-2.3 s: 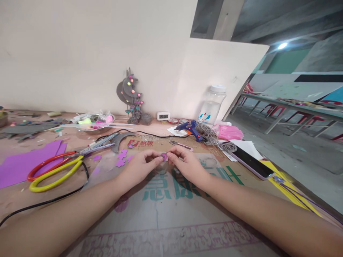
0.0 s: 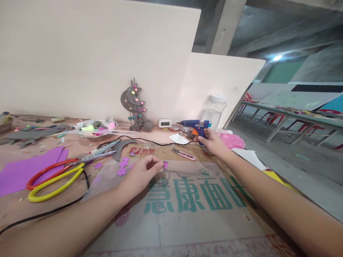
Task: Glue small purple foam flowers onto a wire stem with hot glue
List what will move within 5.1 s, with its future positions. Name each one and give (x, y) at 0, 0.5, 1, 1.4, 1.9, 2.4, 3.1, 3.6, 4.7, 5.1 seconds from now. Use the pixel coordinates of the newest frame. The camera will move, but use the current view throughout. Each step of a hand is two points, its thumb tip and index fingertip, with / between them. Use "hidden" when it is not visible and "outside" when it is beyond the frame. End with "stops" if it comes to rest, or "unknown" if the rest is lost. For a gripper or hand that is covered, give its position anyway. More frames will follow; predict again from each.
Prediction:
blue hot glue gun: (197, 126) (205, 151) (196, 174) (194, 174) (193, 175) (193, 176) (193, 175) (193, 174) (194, 172) (209, 152)
right hand: (198, 136)/(198, 131) (196, 158)/(193, 153) (186, 182)/(190, 180) (185, 181)/(193, 181) (184, 183)/(194, 182) (184, 183)/(194, 182) (185, 183)/(194, 182) (184, 181)/(194, 180) (185, 178)/(192, 178) (201, 153)/(197, 161)

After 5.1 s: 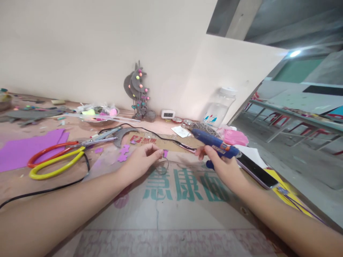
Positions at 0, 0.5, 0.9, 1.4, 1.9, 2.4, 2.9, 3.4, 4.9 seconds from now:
small purple foam flower on wire stem: (165, 153) (166, 154) (166, 154) (165, 152) (164, 152) (166, 154) (169, 160) (168, 161) (170, 156)
blue hot glue gun: (216, 145) (197, 124) (195, 129) stops
left hand: (164, 152)/(161, 157) (164, 151)/(162, 157) (164, 151)/(161, 157) (163, 150)/(160, 155) (163, 149)/(160, 155) (164, 153)/(162, 159) (166, 157)/(164, 163) (167, 159)/(166, 163) (169, 161)/(169, 164)
right hand: (206, 146)/(200, 154) (192, 127)/(195, 131) (201, 122)/(206, 115) (166, 166)/(165, 148) (170, 162)/(166, 149) (175, 155)/(174, 158) (174, 156)/(175, 159) (173, 158)/(170, 159) (170, 159)/(172, 161)

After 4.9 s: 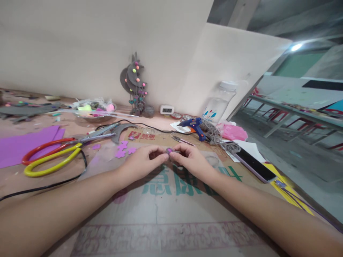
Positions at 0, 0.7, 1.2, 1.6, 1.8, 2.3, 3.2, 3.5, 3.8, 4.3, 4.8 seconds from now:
left hand: (168, 156)/(169, 159) (166, 151)/(162, 158) (164, 149)/(160, 156) (164, 149)/(161, 156) (165, 149)/(161, 155) (165, 148)/(161, 154) (167, 154)/(165, 160) (166, 152)/(165, 156) (165, 151)/(163, 155) (164, 150)/(162, 154) (165, 152)/(162, 157)
right hand: (170, 154)/(172, 156) (187, 137)/(184, 135) (189, 133)/(185, 140) (181, 141)/(182, 141) (182, 139)/(183, 146) (173, 159)/(172, 165) (168, 153)/(167, 156) (169, 152)/(168, 156) (168, 153)/(167, 157) (168, 154)/(168, 158) (167, 154)/(168, 161)

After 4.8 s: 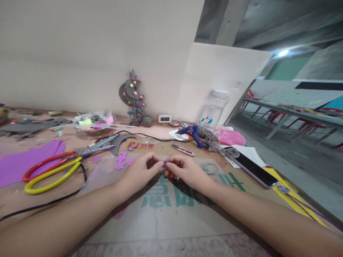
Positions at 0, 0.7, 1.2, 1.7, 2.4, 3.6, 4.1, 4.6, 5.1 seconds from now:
small purple foam flower on wire stem: (165, 164) (162, 158) (165, 163) (164, 163) (163, 161) (157, 152) (160, 157) stops
small pink thread snips: (183, 150) (183, 150) (183, 150) (183, 150) (180, 148) (170, 154) (170, 154) (170, 156) (175, 147)
left hand: (163, 162)/(160, 167) (159, 157)/(157, 163) (162, 162)/(159, 167) (161, 160)/(158, 165) (161, 158)/(158, 164) (156, 151)/(153, 157) (158, 156)/(156, 162) stops
right hand: (165, 164)/(166, 171) (169, 158)/(169, 165) (165, 164)/(167, 169) (167, 160)/(168, 169) (181, 150)/(178, 144) (175, 157)/(171, 158) (175, 157)/(170, 153) (174, 158)/(169, 153) (180, 151)/(173, 148)

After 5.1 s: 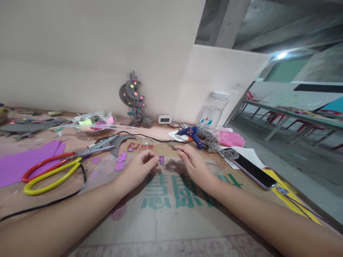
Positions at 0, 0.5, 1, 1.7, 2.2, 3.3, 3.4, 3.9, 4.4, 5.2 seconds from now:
small purple foam flower on wire stem: (161, 160) (164, 163) (166, 170) (167, 163) (168, 163) (167, 163) (167, 163) (165, 163) (166, 166) (163, 163)
small pink thread snips: (175, 148) (170, 155) stops
left hand: (159, 158)/(156, 164) (162, 161)/(160, 166) (164, 165)/(163, 170) (164, 163)/(163, 170) (162, 160)/(163, 166) (166, 167)/(168, 168) (167, 169)/(168, 169) (165, 167)/(164, 173) (164, 163)/(165, 167) (161, 158)/(163, 167)
right hand: (179, 152)/(173, 150) (174, 156)/(170, 156) (166, 171)/(168, 179) (171, 161)/(170, 171) (170, 163)/(170, 166) stops

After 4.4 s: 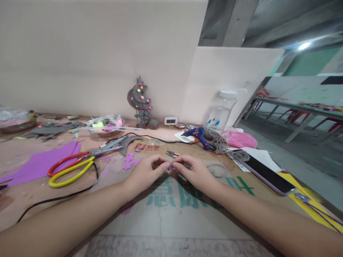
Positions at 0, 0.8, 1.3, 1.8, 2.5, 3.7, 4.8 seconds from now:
small purple foam flower on wire stem: (171, 166) (168, 163) (171, 170) (169, 169) (172, 165) (169, 160) (168, 161)
small pink thread snips: (174, 155) (174, 155) (174, 155) (174, 155) (174, 155) (180, 157) (178, 161)
left hand: (169, 163)/(170, 167) (166, 158)/(168, 167) (170, 164)/(171, 164) (165, 158)/(167, 165) (170, 167)/(171, 170) (168, 160)/(166, 168) (166, 162)/(162, 169)
right hand: (174, 163)/(173, 167) (174, 163)/(173, 167) (174, 165)/(171, 170) (173, 167)/(170, 171) (175, 162)/(175, 167) (188, 151)/(185, 151) (183, 162)/(174, 153)

